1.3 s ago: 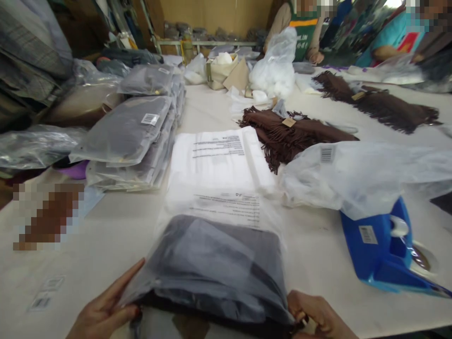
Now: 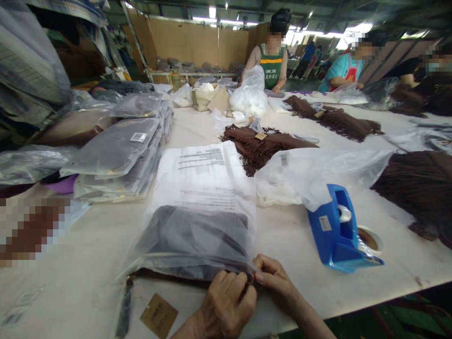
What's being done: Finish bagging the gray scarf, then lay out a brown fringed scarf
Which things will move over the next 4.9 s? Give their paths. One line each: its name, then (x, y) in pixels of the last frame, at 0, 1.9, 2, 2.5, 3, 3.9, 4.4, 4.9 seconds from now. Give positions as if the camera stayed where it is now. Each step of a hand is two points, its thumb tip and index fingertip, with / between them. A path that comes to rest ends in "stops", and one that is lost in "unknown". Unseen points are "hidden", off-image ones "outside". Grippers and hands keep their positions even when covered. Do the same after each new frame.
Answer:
dark gray folded scarf/pouch with hang tag: (192, 245) (189, 250) (191, 248) (188, 234) (187, 227) (189, 228) (190, 225) (187, 228)
translucent plastic bag: (194, 231) (198, 238) (201, 237) (193, 233) (194, 229) (196, 230) (201, 228) (195, 227)
left hand: (249, 295)/(255, 289) (112, 274)/(123, 272) (110, 272)/(119, 282) (109, 285)/(105, 307) (108, 283)/(113, 298) (122, 295)/(118, 301) (135, 313)/(135, 302) (136, 296)/(127, 301)
right hand: (257, 275)/(261, 279) (169, 318)/(155, 307) (163, 294)/(152, 277) (184, 262)/(167, 247) (179, 253)/(167, 238) (151, 279)/(147, 285) (170, 251)/(157, 255) (149, 277)/(152, 275)

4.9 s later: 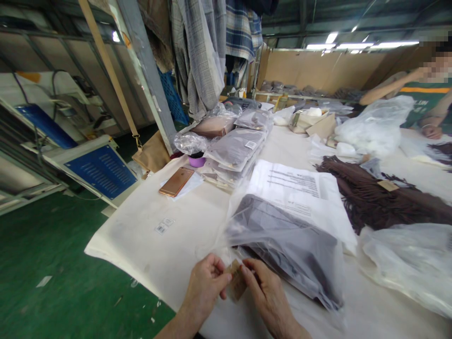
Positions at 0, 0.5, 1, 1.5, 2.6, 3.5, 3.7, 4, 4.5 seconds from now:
dark gray folded scarf/pouch with hang tag: (285, 247) (284, 246) (284, 243) (282, 242) stops
left hand: (229, 275)/(223, 274) (215, 251)/(218, 251) (232, 251)/(240, 249) (234, 242)/(239, 246) (233, 238)/(236, 243) (235, 236)/(234, 242) (233, 235)/(235, 242) (234, 239)/(234, 249) (232, 243)/(234, 246)
right hand: (243, 268)/(239, 266) (258, 265)/(250, 264) (248, 259)/(247, 266) (242, 260)/(245, 269) (236, 239)/(234, 254) (235, 240)/(231, 249) unknown

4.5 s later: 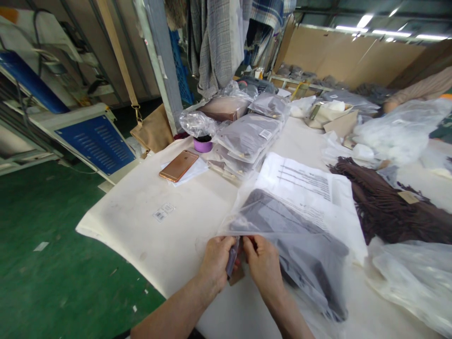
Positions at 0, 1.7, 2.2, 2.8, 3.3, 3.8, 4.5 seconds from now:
dark gray folded scarf/pouch with hang tag: (291, 247) hidden hidden (300, 251) (296, 245) stops
right hand: (244, 238)/(238, 241) outside unknown

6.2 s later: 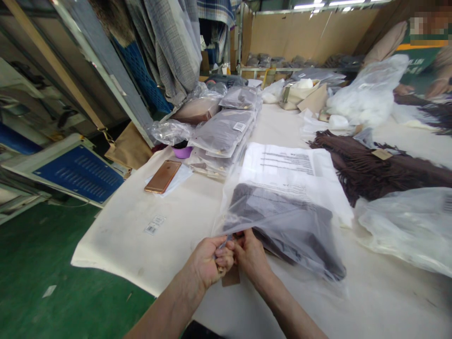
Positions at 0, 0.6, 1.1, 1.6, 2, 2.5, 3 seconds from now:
left hand: (229, 240)/(226, 239) (227, 241)/(231, 241) (226, 239)/(226, 236) (223, 237)/(222, 233) (223, 235)/(223, 234) (224, 245)/(218, 247) (224, 241)/(219, 256)
right hand: (232, 244)/(233, 235) (235, 246)/(233, 239) (231, 255)/(236, 256) (245, 253)/(241, 255) (250, 259)/(239, 245) (251, 259)/(243, 248) (235, 253)/(242, 241)

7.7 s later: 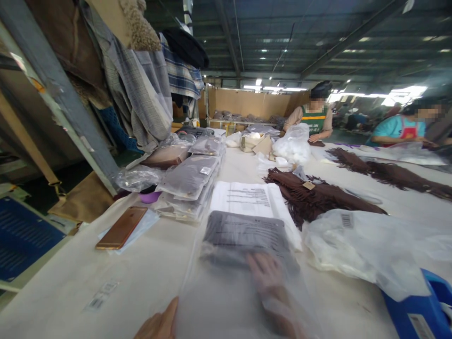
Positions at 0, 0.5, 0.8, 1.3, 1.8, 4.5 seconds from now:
dark gray folded scarf/pouch with hang tag: (246, 245) (243, 268) (241, 275) (241, 275) (239, 282) (239, 278)
translucent plastic bag: (244, 281) (238, 295) (235, 308) (234, 305) (235, 288) (230, 285)
right hand: (258, 268)/(246, 257) (277, 333)/(287, 308) unknown

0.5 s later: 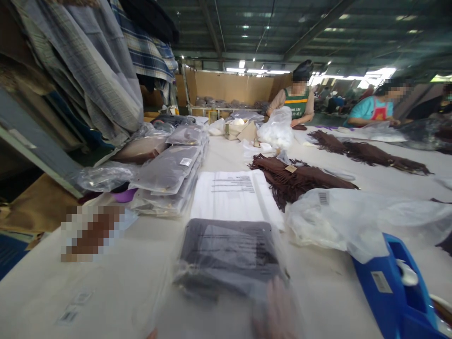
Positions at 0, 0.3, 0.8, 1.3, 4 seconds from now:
dark gray folded scarf/pouch with hang tag: (229, 256) (227, 262) (227, 262) (226, 269) (225, 266)
translucent plastic bag: (227, 281) (225, 293) (224, 290) (225, 274) (219, 273)

